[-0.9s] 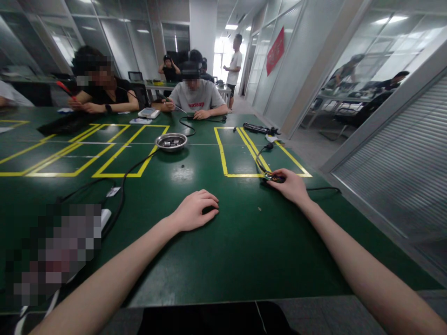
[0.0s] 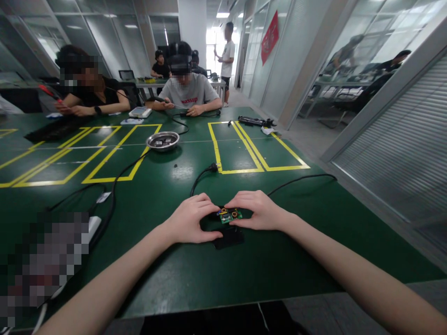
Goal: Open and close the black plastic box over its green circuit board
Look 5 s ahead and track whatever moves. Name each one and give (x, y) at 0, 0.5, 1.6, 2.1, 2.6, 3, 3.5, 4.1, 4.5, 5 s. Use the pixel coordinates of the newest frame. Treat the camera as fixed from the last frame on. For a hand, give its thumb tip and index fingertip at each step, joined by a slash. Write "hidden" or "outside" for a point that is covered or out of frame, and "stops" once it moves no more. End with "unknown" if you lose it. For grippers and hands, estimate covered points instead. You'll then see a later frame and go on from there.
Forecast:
green circuit board with black power cord: (230, 215) (225, 209) (213, 207) (213, 204) (213, 216) stops
black plastic box lid: (215, 213) (210, 196) (210, 196) (210, 196) (210, 196) (210, 196) (210, 196) (210, 196) (209, 195) (213, 205)
left hand: (222, 235)/(222, 215) (213, 223)/(215, 207) (205, 214)/(207, 203) (207, 210)/(208, 200) (201, 199)/(187, 211) (203, 201)/(192, 211) (204, 203)/(194, 213) (204, 201)/(195, 211) (199, 194)/(199, 189) (204, 207)/(204, 200)
right hand: (230, 223)/(224, 212) (232, 216)/(229, 205) (224, 206)/(223, 205) (223, 202)/(222, 201) (226, 209)/(224, 212) (224, 208)/(224, 212) (226, 205)/(234, 214) (226, 207)/(236, 213) (228, 205)/(229, 205) (227, 203)/(223, 200)

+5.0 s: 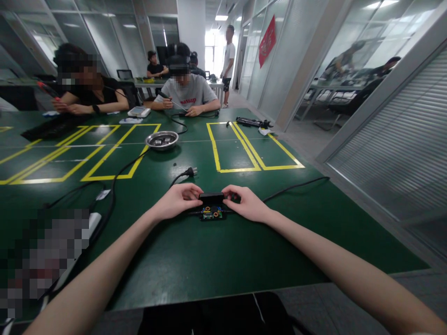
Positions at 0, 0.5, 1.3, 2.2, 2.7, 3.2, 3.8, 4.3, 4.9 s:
black plastic box base: (212, 217) (212, 217) (212, 217) (213, 218) (215, 216) (214, 219) (217, 218) (218, 214) (218, 207)
black plastic box lid: (212, 199) (212, 202) (213, 210) (213, 212) (217, 210) (214, 212) (217, 212) (218, 208) (218, 203)
left hand: (202, 204)/(202, 198) (201, 200)/(200, 200) (203, 206)/(200, 202) (208, 209)/(204, 208) (218, 205)/(206, 210) (210, 208)/(208, 211) (213, 213)/(208, 211) (220, 221)/(204, 211) (216, 211)/(211, 203)
right hand: (224, 201)/(221, 198) (224, 204)/(222, 202) (229, 211)/(220, 206) (222, 219)/(219, 213) (216, 216)/(211, 210) (218, 207)/(217, 211) (217, 223)/(216, 213) (217, 221)/(213, 206) (221, 211)/(222, 205)

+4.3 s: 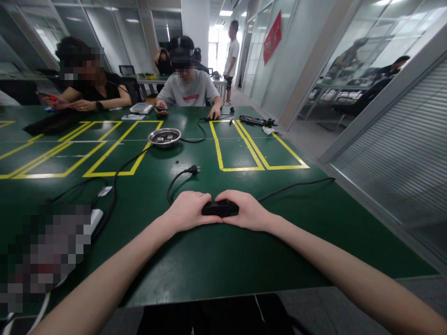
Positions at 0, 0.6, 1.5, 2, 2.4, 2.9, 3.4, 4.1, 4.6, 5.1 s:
green circuit board with black power cord: hidden hidden hidden hidden hidden hidden hidden (292, 167) (301, 161) (278, 168)
black plastic box base: (221, 213) (221, 206) (219, 205) (248, 166) (300, 157) (299, 162) (293, 165) (289, 170) (290, 170) (270, 172)
black plastic box lid: (221, 207) (221, 202) (218, 201) (248, 161) (300, 152) (300, 157) (295, 160) (298, 163) (288, 165) (268, 167)
left hand: (223, 220)/(206, 210) (218, 210)/(214, 202) (218, 206)/(216, 199) (208, 194)/(213, 184) (211, 199)/(213, 196) (211, 201)/(214, 198) (211, 202)/(214, 199) stops
right hand: (219, 220)/(215, 205) (223, 210)/(224, 204) (222, 215)/(215, 199) (250, 171)/(248, 155) (293, 159)/(304, 151) (294, 162)/(307, 152) (285, 166)/(296, 160) (298, 167)/(302, 163) (293, 163)/(299, 159) (270, 172)/(275, 167)

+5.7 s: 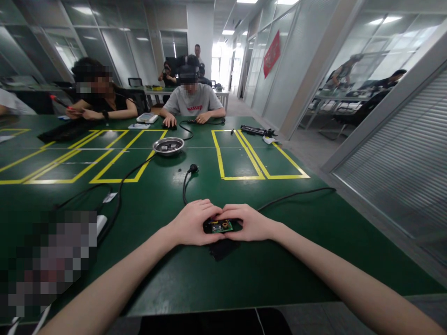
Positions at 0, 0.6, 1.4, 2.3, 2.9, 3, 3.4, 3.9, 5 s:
green circuit board with black power cord: (221, 226) (222, 221) (217, 216) (214, 212) (213, 211) (213, 211) (215, 222) stops
black plastic box lid: (213, 223) (214, 210) (212, 200) stops
left hand: (224, 236)/(222, 219) (223, 240)/(222, 214) (217, 225)/(216, 213) (218, 223)/(216, 203) (202, 197)/(191, 209) (202, 195)/(191, 209) (204, 202)/(189, 215) (204, 208)/(189, 221) (208, 208)/(197, 220)
right hand: (224, 237)/(215, 225) (226, 227)/(219, 216) (221, 219)/(222, 213) (228, 209)/(228, 211) (228, 209)/(227, 211) (228, 208)/(228, 210) (232, 214)/(231, 217) (229, 218)/(231, 221) (228, 214)/(232, 220)

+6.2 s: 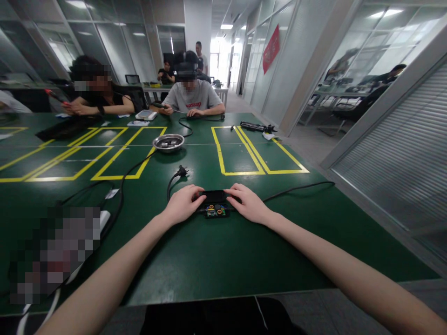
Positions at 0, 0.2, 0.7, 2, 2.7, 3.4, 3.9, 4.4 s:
black plastic box lid: (215, 196) (218, 198) (215, 200) (217, 202) (217, 202) (218, 208) stops
left hand: (204, 197)/(204, 195) (208, 199)/(209, 193) (205, 203)/(205, 199) (208, 202)/(206, 199) (208, 203)/(206, 199) (208, 215)/(210, 204) (209, 224)/(214, 208) (210, 220)/(215, 207)
right hand: (227, 198)/(221, 194) (228, 200)/(220, 191) (226, 202)/(219, 194) (229, 203)/(222, 200) (230, 203)/(222, 201) (227, 215)/(221, 207) (228, 222)/(219, 208) (223, 219)/(218, 207)

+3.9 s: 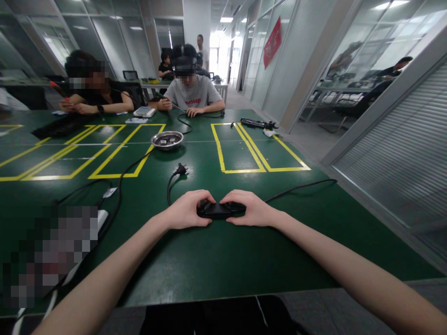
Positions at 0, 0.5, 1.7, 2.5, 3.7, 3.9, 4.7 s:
black plastic box base: (218, 216) (218, 215) (222, 214) (223, 210) (220, 207) (248, 175) (297, 165)
black plastic box lid: (218, 208) (218, 207) (222, 208) (223, 205) (219, 202) (248, 171) (298, 161)
left hand: (209, 222)/(214, 207) (210, 218)/(215, 206) (221, 218)/(219, 206) (221, 215)/(213, 208) (220, 206)/(221, 196) (218, 205)/(223, 189) (223, 212)/(225, 210)
right hand: (228, 220)/(220, 207) (223, 218)/(218, 206) (224, 217)/(222, 207) (224, 216)/(221, 203) (225, 210)/(214, 194) (246, 179)/(243, 162) (291, 164)/(304, 159)

